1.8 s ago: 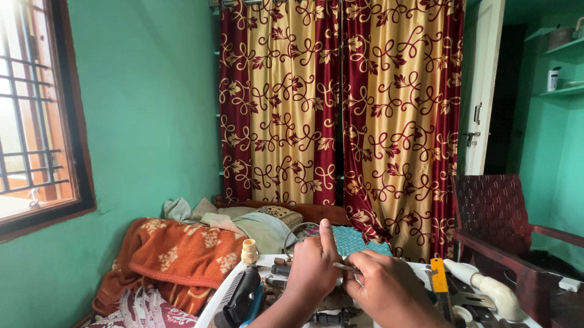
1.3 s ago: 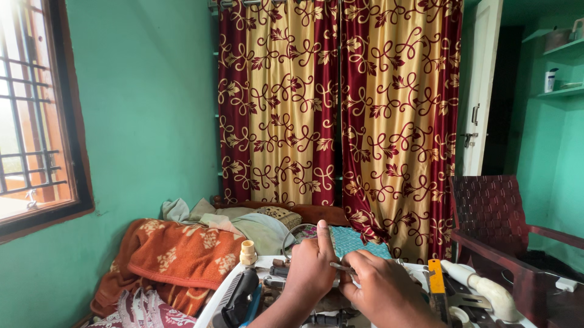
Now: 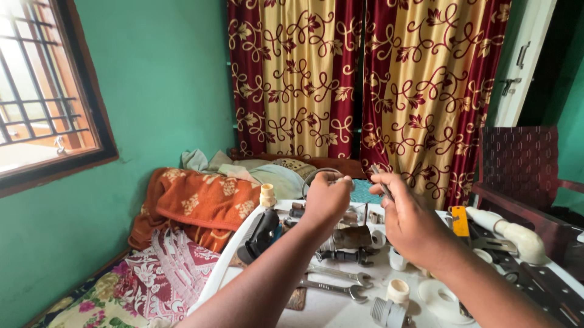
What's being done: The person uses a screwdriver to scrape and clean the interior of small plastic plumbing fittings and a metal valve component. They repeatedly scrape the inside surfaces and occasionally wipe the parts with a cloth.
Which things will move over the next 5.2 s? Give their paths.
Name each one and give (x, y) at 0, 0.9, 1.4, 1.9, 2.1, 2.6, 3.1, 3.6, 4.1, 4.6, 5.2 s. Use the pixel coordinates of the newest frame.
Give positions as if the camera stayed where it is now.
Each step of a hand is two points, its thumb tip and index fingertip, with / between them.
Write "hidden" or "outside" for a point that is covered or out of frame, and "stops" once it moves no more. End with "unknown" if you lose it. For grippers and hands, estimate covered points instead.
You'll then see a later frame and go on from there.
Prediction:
green-handled screwdriver: (387, 191) (384, 204) (384, 205) (384, 189) (387, 201) (376, 213) (389, 222) (367, 234) (385, 219) (389, 226) (349, 217)
grey threaded valve fitting: (345, 183) (345, 182) (343, 179) (340, 177) (336, 176) (332, 175) (341, 178) (336, 174) (336, 174) (340, 184) (329, 177)
left hand: (348, 179)/(342, 178) (338, 165)/(348, 171) (330, 159)/(348, 173) (318, 153)/(347, 171) (308, 156)/(343, 172) (301, 155)/(337, 171) (327, 153)/(353, 166) (313, 152)/(330, 180) (324, 157)/(335, 169) (322, 163)/(343, 182) (309, 164)/(329, 172)
right hand: (388, 201)/(378, 182) (371, 207)/(364, 186) (373, 211)/(362, 182) (381, 198)/(378, 173) (376, 209)/(375, 175) (369, 218)/(360, 192) (386, 206)/(366, 195) (360, 214)/(349, 196) (384, 204)/(365, 190) (384, 213)/(366, 203) (340, 218)/(339, 199)

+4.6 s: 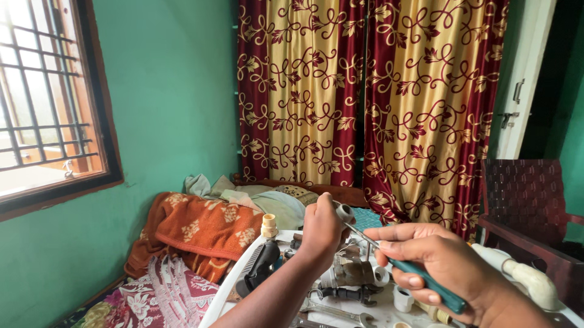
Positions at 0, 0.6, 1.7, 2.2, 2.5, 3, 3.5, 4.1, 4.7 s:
green-handled screwdriver: (394, 261) (353, 249) (395, 206) (433, 181) (416, 194) (415, 197) (390, 236) (358, 246) (399, 244)
grey threaded valve fitting: (344, 215) (333, 207) (341, 212) (342, 211) (342, 213) (344, 215) (338, 209) stops
left hand: (326, 193)/(347, 213) (313, 194)/(333, 202) (335, 180)/(354, 204) (329, 172)/(351, 202) (320, 173)/(354, 210) (316, 173)/(354, 215) (324, 185)/(342, 212) (320, 183)/(341, 205) (318, 179)/(340, 215)
right hand: (388, 247)/(370, 235) (344, 250)/(344, 230) (398, 210)/(393, 199) (443, 174)/(436, 175) (430, 182)/(422, 184) (426, 182)/(418, 183) (383, 224)/(379, 224) (351, 254)/(350, 244) (389, 223)/(374, 240)

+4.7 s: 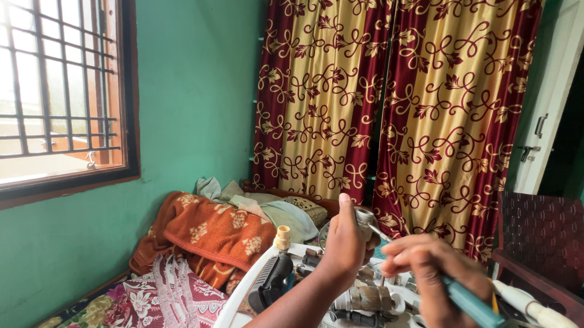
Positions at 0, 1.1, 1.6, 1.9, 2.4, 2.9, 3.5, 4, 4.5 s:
green-handled screwdriver: (429, 272) (453, 258) (423, 251) (422, 252) (421, 252) (419, 250) (446, 246) (450, 230) (375, 265)
grey threaded valve fitting: (363, 225) (365, 227) (378, 232) (385, 235) (388, 237) (386, 236) (377, 238) (369, 231) (350, 228)
left hand: (343, 195)/(363, 234) (344, 199)/(368, 234) (362, 206)/(378, 237) (372, 211)/(383, 235) (379, 215)/(381, 238) (375, 214)/(381, 234) (359, 208)/(384, 237) (352, 213)/(374, 216) (316, 190)/(352, 209)
right hand: (420, 249)/(401, 265) (452, 232)/(430, 250) (394, 240)/(389, 233) (393, 243)/(393, 243) (396, 250)/(394, 244) (395, 250)/(392, 246) (426, 226)/(409, 226) (434, 219)/(420, 222) (369, 274)/(362, 232)

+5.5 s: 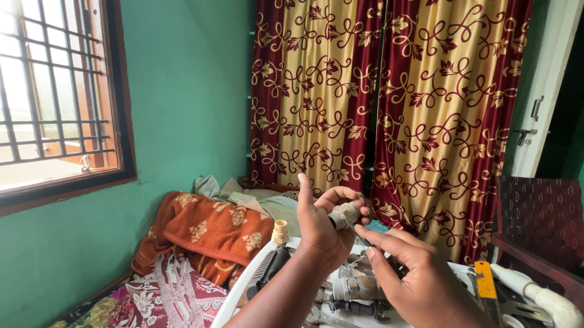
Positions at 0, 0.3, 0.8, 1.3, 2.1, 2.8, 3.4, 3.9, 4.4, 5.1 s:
green-handled screwdriver: (392, 261) (390, 263) (401, 263) (404, 261) (365, 266) (393, 261) (411, 229) (416, 222) (434, 217) (406, 243)
grey threaded valve fitting: (344, 216) (343, 222) (354, 228) (355, 229) (343, 221) (347, 225) (369, 216) (371, 240) (372, 268) outside
left hand: (297, 175)/(348, 196) (304, 178)/(349, 213) (320, 184)/(356, 224) (321, 180)/(359, 222) (306, 183)/(351, 206) (305, 182)/(360, 210) (358, 192)/(374, 211) (378, 199)/(371, 218) (385, 286)/(377, 269) outside/(329, 325)
right hand: (371, 256)/(359, 230) (367, 256)/(357, 231) (377, 262)/(364, 239) (380, 261)/(361, 236) (367, 266)/(355, 239) (372, 253)/(365, 229) (404, 229)/(397, 204) (411, 227)/(414, 203) (424, 220)/(413, 206) (406, 221)/(379, 228)

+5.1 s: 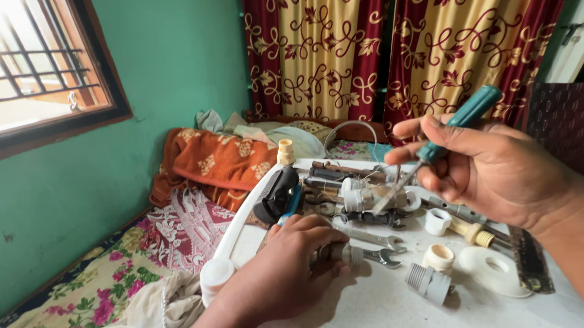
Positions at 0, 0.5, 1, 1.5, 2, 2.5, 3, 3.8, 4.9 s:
green-handled screwdriver: (433, 150) (393, 178) (381, 190) (379, 196) (371, 199) (363, 202) (368, 198) (368, 203) (375, 196)
left hand: (343, 273)/(343, 247) (335, 268)/(339, 247) (337, 268)/(339, 247) (337, 267)/(340, 249) (333, 265)/(341, 250) (330, 268)/(339, 252) (334, 267)/(341, 248) (335, 268)/(341, 247) (335, 255)/(338, 250)
right hand: (435, 122)/(398, 138) (379, 154)/(382, 166) (363, 166)/(374, 184) (361, 169)/(373, 184) (354, 178)/(368, 187) (343, 186)/(359, 193) (351, 174)/(361, 187) (349, 181)/(363, 192) (360, 166)/(369, 183)

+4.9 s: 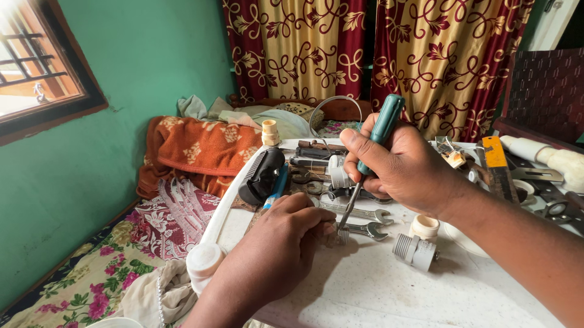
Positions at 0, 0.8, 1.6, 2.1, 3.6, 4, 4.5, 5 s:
green-handled screwdriver: (367, 166) (370, 158) (358, 169) (362, 170) (362, 169) (359, 171) (360, 170) (383, 147)
left hand: (328, 230)/(330, 224) (319, 237)/(332, 223) (319, 237)/(331, 223) (321, 237)/(329, 224) (321, 241)/(326, 226) (322, 241)/(326, 227) (321, 238)/(325, 225) (324, 248)/(330, 224)
right hand: (350, 135)/(361, 153) (356, 128)/(363, 143) (342, 142)/(354, 158) (346, 144)/(359, 157) (344, 141)/(357, 155) (340, 144)/(355, 159) (345, 143)/(359, 160) (372, 116)/(374, 131)

